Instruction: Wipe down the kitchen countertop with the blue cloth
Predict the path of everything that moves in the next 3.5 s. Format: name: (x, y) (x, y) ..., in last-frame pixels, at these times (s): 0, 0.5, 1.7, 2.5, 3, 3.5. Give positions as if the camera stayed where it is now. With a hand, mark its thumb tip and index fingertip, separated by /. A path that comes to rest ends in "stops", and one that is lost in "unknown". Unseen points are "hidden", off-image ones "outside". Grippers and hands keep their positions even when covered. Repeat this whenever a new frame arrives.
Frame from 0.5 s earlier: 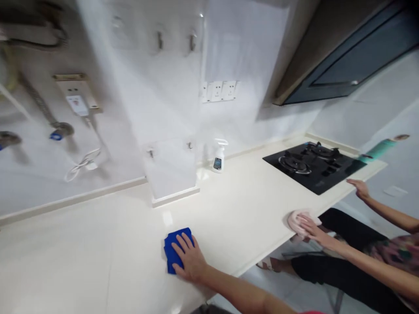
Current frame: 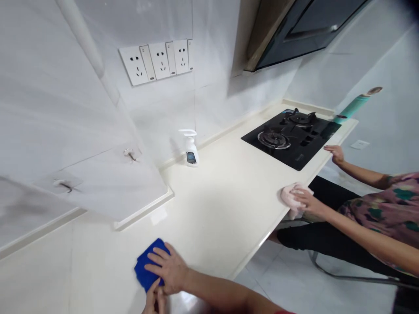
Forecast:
blue cloth: (152, 264) (203, 235) (204, 221) (208, 204) (175, 176) (175, 176)
right hand: (156, 291)/(146, 266) (197, 248)/(197, 228) (203, 235)/(198, 217) (200, 215)/(198, 198) (170, 181)/(166, 175) (169, 182)/(166, 176)

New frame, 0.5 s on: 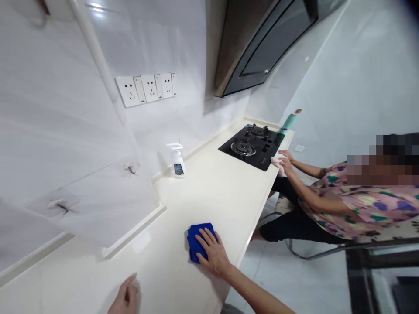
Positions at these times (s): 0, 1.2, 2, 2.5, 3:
blue cloth: (201, 242) (200, 227) (200, 211) (165, 189) (165, 190)
right hand: (197, 255)/(194, 236) (200, 241)/(194, 225) (194, 223)/(191, 207) (160, 195)/(156, 190) (160, 196)/(156, 190)

